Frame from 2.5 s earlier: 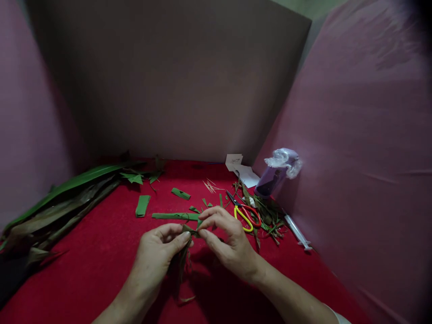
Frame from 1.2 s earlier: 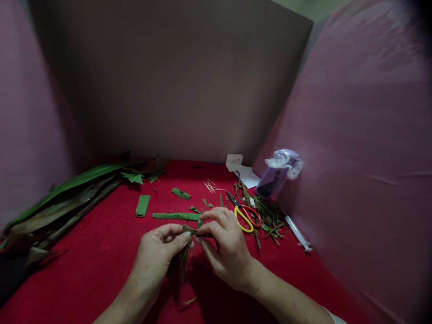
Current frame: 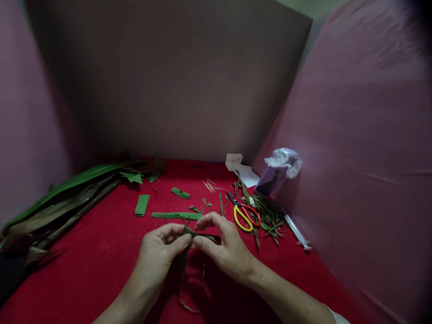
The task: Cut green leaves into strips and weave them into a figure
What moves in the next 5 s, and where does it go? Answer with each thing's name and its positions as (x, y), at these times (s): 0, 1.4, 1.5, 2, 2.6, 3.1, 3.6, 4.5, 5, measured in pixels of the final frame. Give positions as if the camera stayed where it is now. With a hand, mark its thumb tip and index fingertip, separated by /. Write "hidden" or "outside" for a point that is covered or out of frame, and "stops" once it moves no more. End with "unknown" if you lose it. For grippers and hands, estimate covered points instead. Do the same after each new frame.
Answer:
short folded green leaf strip: (180, 193) (180, 193) (180, 193) (180, 193) (182, 195) (188, 204) (192, 218) (186, 221) (188, 225)
left hand: (196, 236)/(192, 233) (196, 230)/(195, 231) (196, 230)/(194, 230) (175, 195)/(175, 190) (183, 191)/(181, 189) (184, 206)/(186, 209) (191, 225)/(197, 224) (190, 229)/(191, 220) (188, 224)/(190, 227)
right hand: (197, 238)/(198, 233) (195, 233)/(195, 238) (195, 232)/(196, 237) (197, 227)/(202, 234) (194, 231)/(197, 238) (202, 231)/(202, 234) (205, 233)/(198, 234) (206, 240)/(195, 238) (204, 244)/(195, 245)

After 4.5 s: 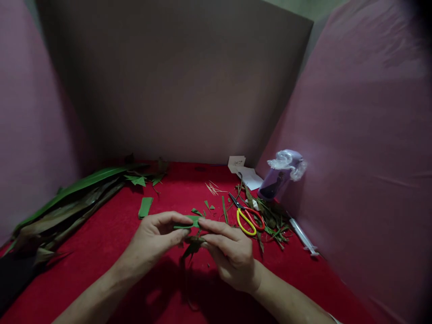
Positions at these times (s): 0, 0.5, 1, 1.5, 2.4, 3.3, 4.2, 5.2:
woven leaf figure with trailing strands: (192, 247) (191, 250) (190, 253) (185, 263) (188, 264) (192, 248) (189, 260) (191, 255)
short folded green leaf strip: (188, 223) (190, 228) (194, 231) (198, 227) (199, 232) (197, 231) (202, 231) (197, 230)
left hand: (192, 232)/(193, 223) (190, 227)/(192, 230) (190, 231)/(187, 236) (194, 230)/(192, 232) (195, 236)/(192, 236) (192, 236)/(194, 233) (195, 236)/(195, 244) (201, 237)/(194, 234)
right hand: (208, 243)/(197, 241) (206, 247)/(197, 249) (205, 250)/(197, 252) (194, 249)/(193, 254) (197, 248)/(194, 253) (205, 239)/(201, 244) (199, 245)/(198, 247) (200, 239)/(198, 243)

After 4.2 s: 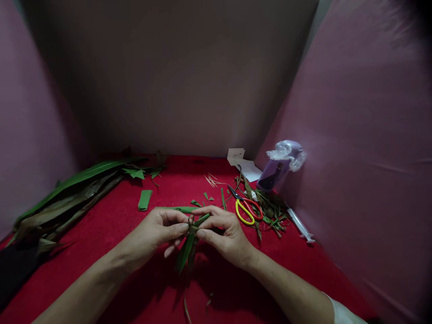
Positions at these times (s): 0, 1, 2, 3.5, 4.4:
left hand: (193, 225)/(193, 233) (199, 226)/(193, 224) (198, 222)/(195, 222) stops
right hand: (197, 233)/(196, 236) (198, 228)/(196, 232) (201, 220)/(202, 219) (201, 225)/(199, 225) (206, 230)/(195, 222)

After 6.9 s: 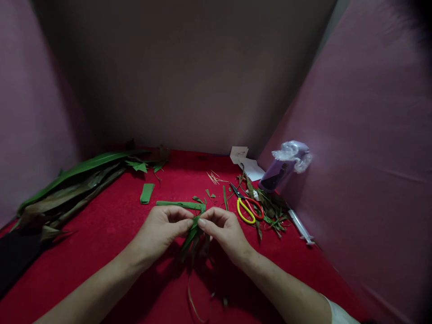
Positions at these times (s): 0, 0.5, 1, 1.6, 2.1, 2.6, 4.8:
woven leaf figure with trailing strands: (192, 237) (192, 242) (196, 243) (193, 233) (193, 235) (189, 234) (202, 225)
short folded green leaf strip: (196, 222) (196, 226) (202, 220) (198, 215) (199, 214) (206, 211) (177, 197)
left hand: (199, 220)/(197, 222) (199, 218)/(200, 218) (194, 208)/(196, 219) (200, 216)/(195, 223) (198, 217)/(197, 220) (196, 212)/(196, 208) (146, 188)/(148, 187)
right hand: (199, 221)/(200, 224) (198, 226)/(205, 227) (207, 221)/(206, 220) (201, 219)/(203, 220) (200, 221)/(204, 223) (200, 224)/(198, 223) (208, 215)/(208, 220)

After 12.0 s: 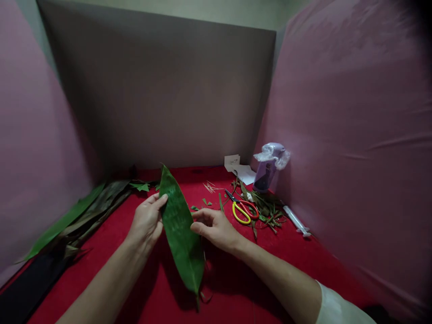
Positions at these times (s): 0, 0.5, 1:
broad whole green leaf: (181, 232) (190, 216) (173, 201)
left hand: (171, 197)/(170, 194) (192, 214)/(192, 209) (177, 205)/(176, 202)
right hand: (191, 225)/(190, 223) (199, 211)/(202, 218) (210, 199)/(210, 207)

